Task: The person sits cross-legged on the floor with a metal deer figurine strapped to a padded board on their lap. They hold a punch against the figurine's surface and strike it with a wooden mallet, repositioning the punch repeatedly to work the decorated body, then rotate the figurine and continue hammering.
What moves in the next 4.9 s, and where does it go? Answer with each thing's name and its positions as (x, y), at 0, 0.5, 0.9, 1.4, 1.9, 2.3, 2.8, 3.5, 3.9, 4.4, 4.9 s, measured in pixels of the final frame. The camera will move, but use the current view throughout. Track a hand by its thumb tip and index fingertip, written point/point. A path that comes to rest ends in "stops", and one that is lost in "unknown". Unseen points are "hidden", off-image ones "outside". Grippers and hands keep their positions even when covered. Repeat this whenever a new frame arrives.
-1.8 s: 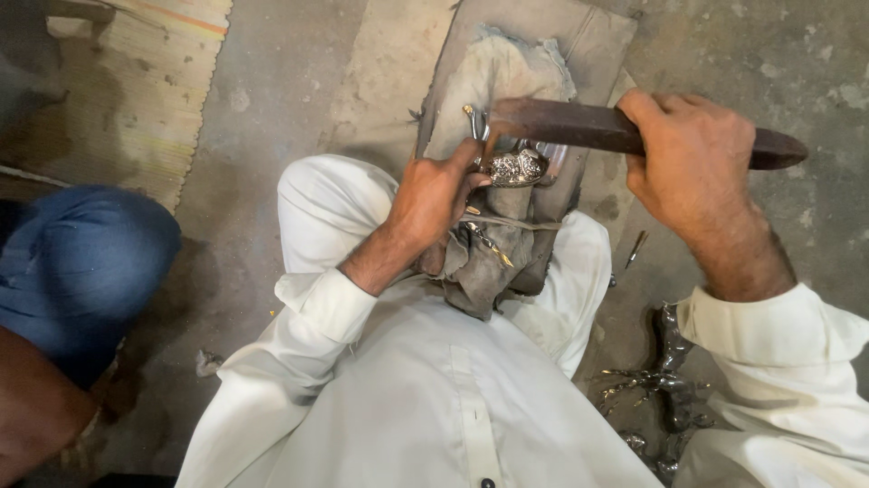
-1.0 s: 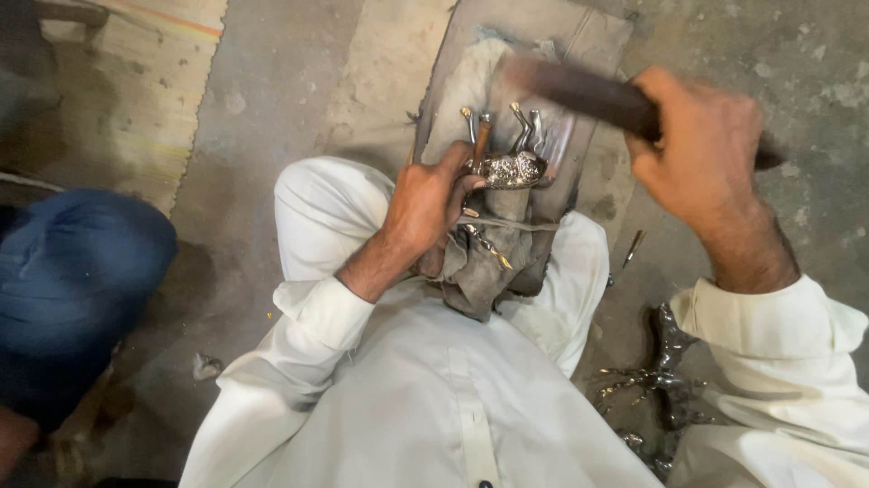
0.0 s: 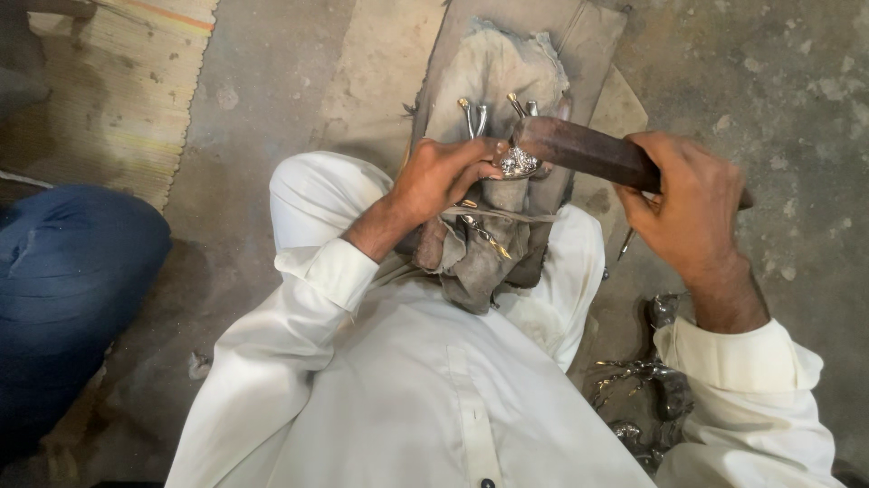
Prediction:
dark wooden mallet stick: (638, 165) (673, 168) (663, 161) (662, 151) (666, 147) (658, 140) (653, 119) (643, 102) (630, 84) (628, 90) (640, 110)
small brown metal punch: (506, 150) (490, 156) (501, 153) (504, 151) (508, 150) (483, 139) (486, 138) (479, 129) (477, 128) (477, 132) (475, 139)
left hand: (498, 170)/(503, 146) (485, 174)/(493, 159) (471, 173)/(498, 149) (479, 172)/(505, 143) (474, 176)/(510, 140) (484, 163)/(484, 134) (484, 159)/(478, 136) (482, 160)/(472, 136) (480, 160)/(470, 138) (479, 164)/(470, 139) (477, 169)/(471, 142)
right hand: (618, 176)/(633, 145) (657, 174)/(651, 151) (666, 172)/(664, 145) (660, 159)/(662, 141) (667, 162)/(669, 142) (652, 142)/(662, 128) (633, 126)/(636, 104) (624, 112)/(622, 84) (623, 122)/(621, 86) stops

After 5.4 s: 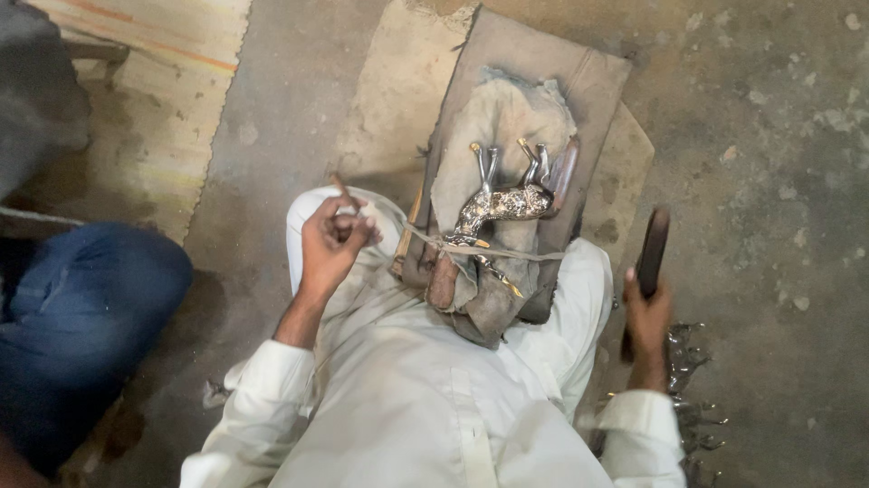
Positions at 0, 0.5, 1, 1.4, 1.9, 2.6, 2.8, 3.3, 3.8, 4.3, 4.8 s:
small brown metal punch: (346, 198) (364, 230) (365, 241) (362, 243) (360, 241) (405, 276) (451, 350) (453, 341) (454, 274) (454, 301) (416, 267)
engraved metal deer figurine: (497, 206) (497, 206) (497, 206) (497, 206) (497, 206) (497, 206) (497, 206) (511, 228) (522, 245) (500, 243) (486, 223)
grey cord strap: (496, 252) (496, 252) (488, 251) (487, 252) (507, 245) (486, 277) (482, 336) (491, 325) (486, 258) (484, 284) (452, 278)
left hand: (372, 217)/(367, 200) (367, 228)/(363, 230) (371, 235)/(369, 231) (369, 236)/(368, 232) (369, 234)/(366, 231) (416, 282)/(420, 271) (464, 352)/(456, 336) (450, 327)/(471, 315) (453, 271)/(470, 249) (461, 303)/(461, 275) (424, 267)/(414, 244)
right hand: (622, 257)/(628, 273) (599, 285)/(616, 271) (568, 226)/(572, 203) (574, 219)/(572, 196) (598, 172)/(599, 164) (551, 261)/(531, 267) (477, 274)/(495, 253) (545, 265)/(540, 249) (564, 278)/(590, 246) (545, 221)/(550, 195) (473, 273)/(487, 256)

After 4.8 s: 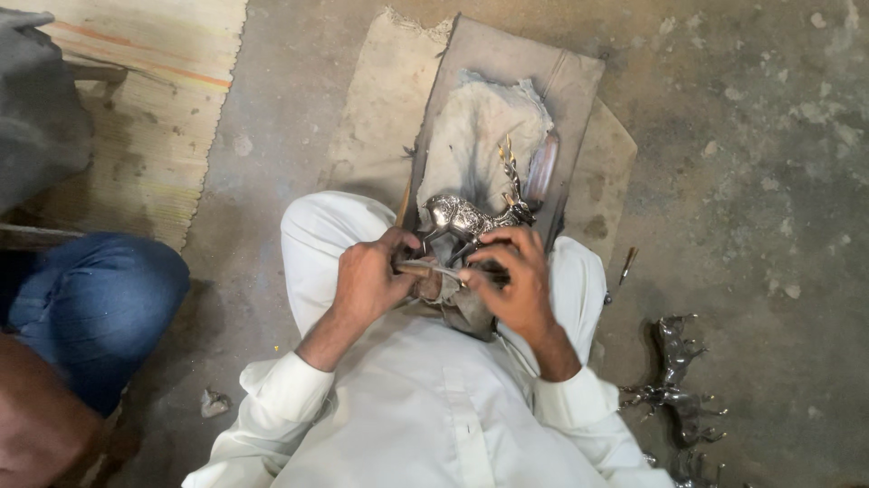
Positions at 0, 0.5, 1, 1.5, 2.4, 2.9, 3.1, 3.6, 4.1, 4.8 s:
small brown metal punch: (410, 270) (438, 275) (417, 278) (415, 260) (411, 249) (410, 241) stops
grey cord strap: (440, 268) (472, 269) (474, 276) (474, 260) (496, 267) (495, 263) stops
left hand: (418, 269)/(407, 247) (449, 277)/(443, 270) (423, 286)/(427, 266) (422, 269)/(418, 245) (437, 262)/(415, 242) (436, 262)/(411, 235) (436, 263)/(413, 237) (436, 264)/(413, 239) (440, 263)/(416, 237) (441, 267)/(421, 230)
right hand: (466, 273)/(479, 254) (486, 276)/(508, 250) (518, 270)/(521, 288) (500, 290)/(500, 282) (565, 244)/(567, 231) (562, 218)/(559, 202) (548, 235)/(550, 219) (508, 204)/(515, 180) (530, 195)/(524, 196) (550, 230)/(560, 206)

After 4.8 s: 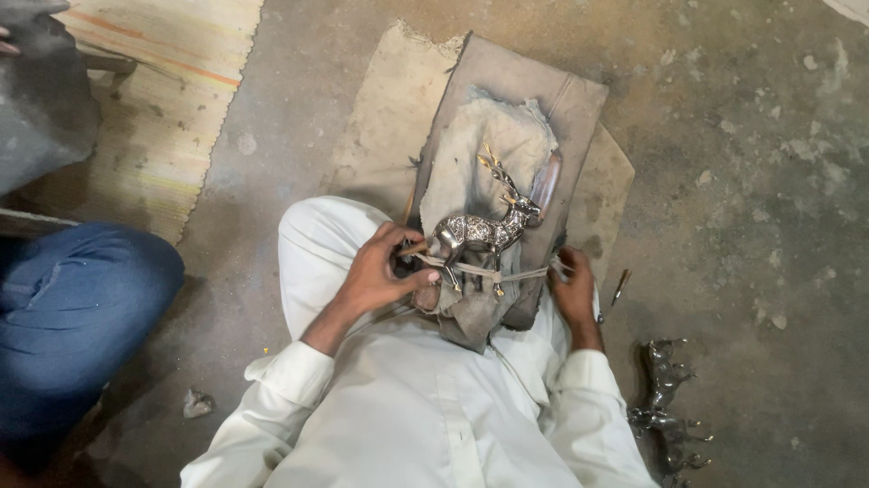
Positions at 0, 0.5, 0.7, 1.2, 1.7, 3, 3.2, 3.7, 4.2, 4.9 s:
dark wooden mallet stick: hidden hidden hidden (592, 367) (617, 353) (587, 323) (587, 309) (594, 195) (586, 130) (597, 130)
small brown metal punch: (411, 249) (417, 354) (503, 487) outside hidden (401, 188) (426, 180) (449, 183) (455, 188) (455, 191)
left hand: (437, 278)/(420, 240) (482, 360)/(498, 354) outside outside outside (421, 211)/(415, 181) (442, 208)/(442, 182) (448, 207)/(462, 184) (458, 213)/(461, 194) (459, 217)/(459, 196)
right hand: (546, 248)/(557, 225) (562, 344)/(569, 331) (561, 350)/(567, 337) (579, 353)/(580, 340) (629, 332)/(609, 314) (578, 304)/(567, 283) (571, 297)/(558, 281) (570, 220)/(585, 193) (585, 161)/(573, 126) (601, 164)/(595, 132)

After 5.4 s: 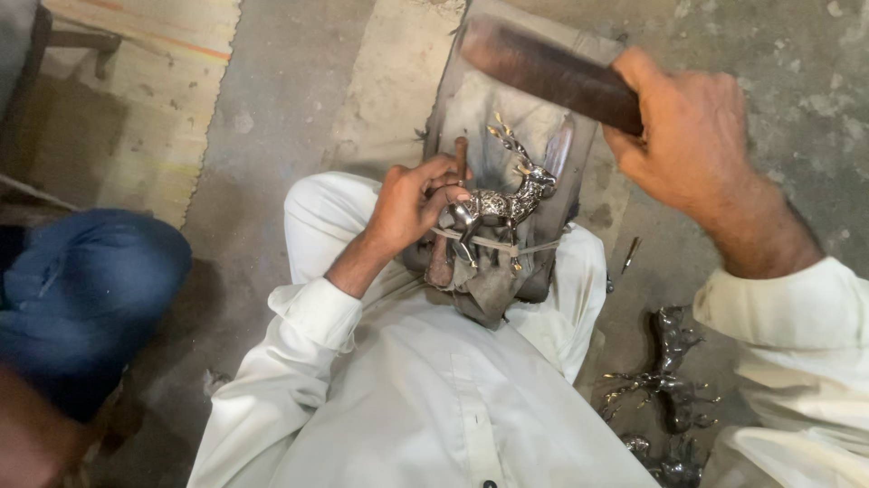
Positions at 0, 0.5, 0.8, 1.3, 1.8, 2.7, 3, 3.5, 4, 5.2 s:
dark wooden mallet stick: (610, 96) (622, 133) (619, 138) (618, 144) (618, 146) (622, 148) (633, 155) (646, 154) (653, 150) (651, 166)
small brown metal punch: (462, 167) (465, 169) (463, 173) (465, 178) (470, 187) (469, 188) (470, 183) (475, 182) (483, 180) (492, 180)
left hand: (466, 191)/(465, 168) (468, 193)/(463, 172) (470, 197)/(460, 172) (467, 199)/(463, 183) (473, 204)/(467, 185) (468, 204)/(469, 186) (475, 205)/(465, 189) (477, 205)/(468, 188) (479, 209)/(482, 189) (487, 214)/(486, 192)
right hand: (614, 130)/(612, 94) (609, 143)/(611, 106) (616, 156)/(612, 120) (620, 156)/(622, 129) (627, 164)/(619, 141) (626, 165)/(622, 143) (629, 167)/(631, 140) (636, 167)/(626, 138) (645, 164)/(642, 136) (647, 174)/(652, 145)

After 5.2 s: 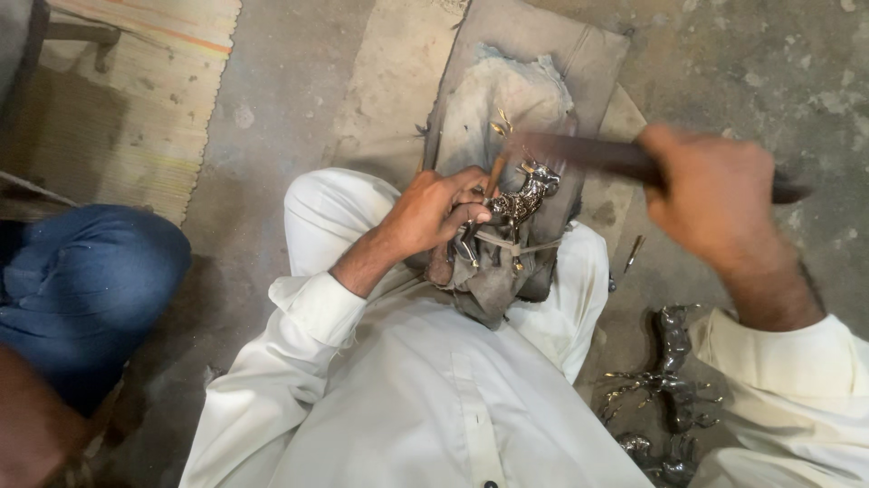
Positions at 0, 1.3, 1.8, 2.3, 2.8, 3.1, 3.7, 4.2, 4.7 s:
dark wooden mallet stick: (656, 165) (648, 177) (648, 159) (648, 160) (651, 165) (658, 159) (654, 139) (633, 161) (659, 161)
right hand: (651, 173)/(657, 143) (637, 182)/(645, 168) (638, 179)/(644, 158) (637, 173)/(645, 148) (639, 174)/(641, 142) (645, 172)/(642, 147) (644, 168)/(648, 144) (622, 167)/(630, 149) (641, 172)/(644, 152)

